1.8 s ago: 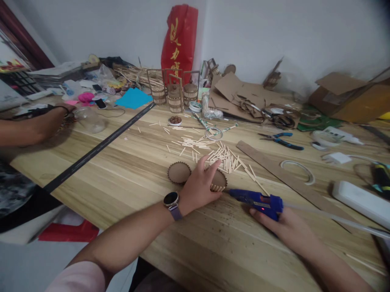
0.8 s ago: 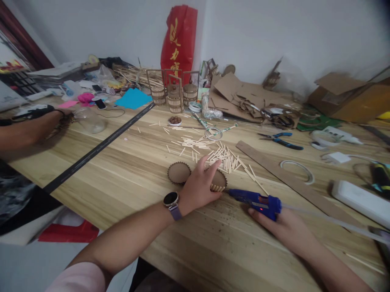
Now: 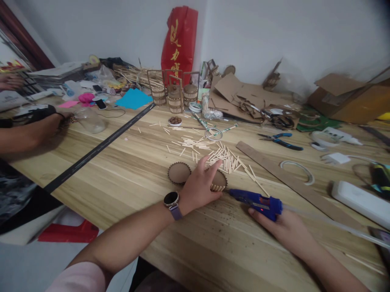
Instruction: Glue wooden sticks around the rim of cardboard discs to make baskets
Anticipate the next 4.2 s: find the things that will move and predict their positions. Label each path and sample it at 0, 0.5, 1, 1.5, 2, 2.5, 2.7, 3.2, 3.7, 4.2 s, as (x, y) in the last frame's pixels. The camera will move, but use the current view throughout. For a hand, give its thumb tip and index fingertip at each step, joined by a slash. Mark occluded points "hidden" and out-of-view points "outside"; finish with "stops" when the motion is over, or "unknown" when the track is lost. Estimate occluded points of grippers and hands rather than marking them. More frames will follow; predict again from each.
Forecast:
blue hot glue gun: (263, 204) (265, 217) (262, 220) (260, 222) stops
short wooden stick: hidden hidden hidden hidden (256, 172) (228, 193) (226, 193) stops
right hand: (249, 209)/(246, 210) (260, 217)/(262, 239) unknown

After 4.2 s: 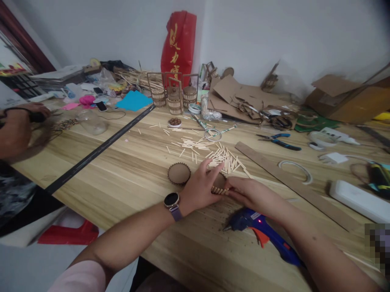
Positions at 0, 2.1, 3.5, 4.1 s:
blue hot glue gun: (258, 221) (274, 200) (260, 206) (260, 206)
left hand: (223, 199)/(224, 164) (218, 193)/(220, 160) stops
right hand: (227, 191)/(232, 197) (258, 208)/(253, 205) (248, 211)/(243, 211) (247, 211)/(244, 212)

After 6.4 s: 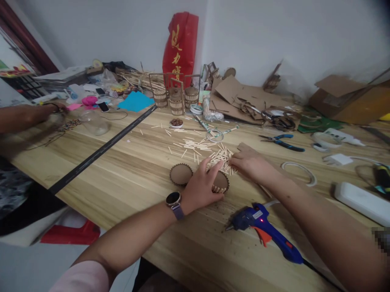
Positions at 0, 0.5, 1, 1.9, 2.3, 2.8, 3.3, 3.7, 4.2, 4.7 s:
short wooden stick: hidden (242, 167) (234, 183) (225, 190) (225, 190) (225, 191) hidden hidden hidden hidden

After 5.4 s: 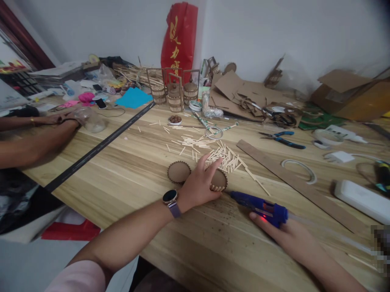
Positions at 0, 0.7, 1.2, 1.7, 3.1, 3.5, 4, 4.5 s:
blue hot glue gun: (266, 209) (263, 209) (262, 209) (263, 208) (256, 220) stops
short wooden stick: hidden hidden hidden hidden hidden (236, 164) (229, 187) (226, 190)

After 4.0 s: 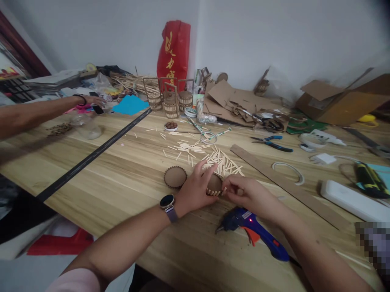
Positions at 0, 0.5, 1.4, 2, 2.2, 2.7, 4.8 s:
blue hot glue gun: (250, 222) (250, 222) (250, 222) (250, 222) (250, 222) (250, 222) (272, 202)
right hand: (226, 193)/(226, 196) (225, 197)/(225, 200) (223, 194)/(225, 202) (222, 193)/(222, 198) (221, 193)/(222, 197) (221, 193)/(223, 198) (271, 224)/(268, 213)

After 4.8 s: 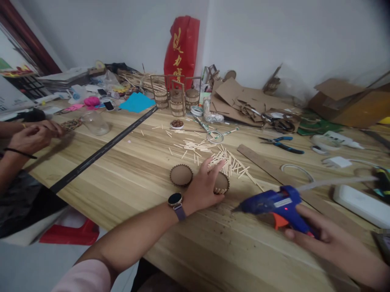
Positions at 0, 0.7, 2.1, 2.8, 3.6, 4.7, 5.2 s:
blue hot glue gun: (282, 204) (272, 206) (263, 211) (263, 211) (263, 211) (262, 231) (259, 226)
right hand: (279, 226)/(276, 215) (257, 214)/(253, 215) (250, 215)/(249, 209) (249, 215)/(248, 209) (249, 215)/(248, 211) (261, 224)/(261, 241) (255, 179)/(253, 184)

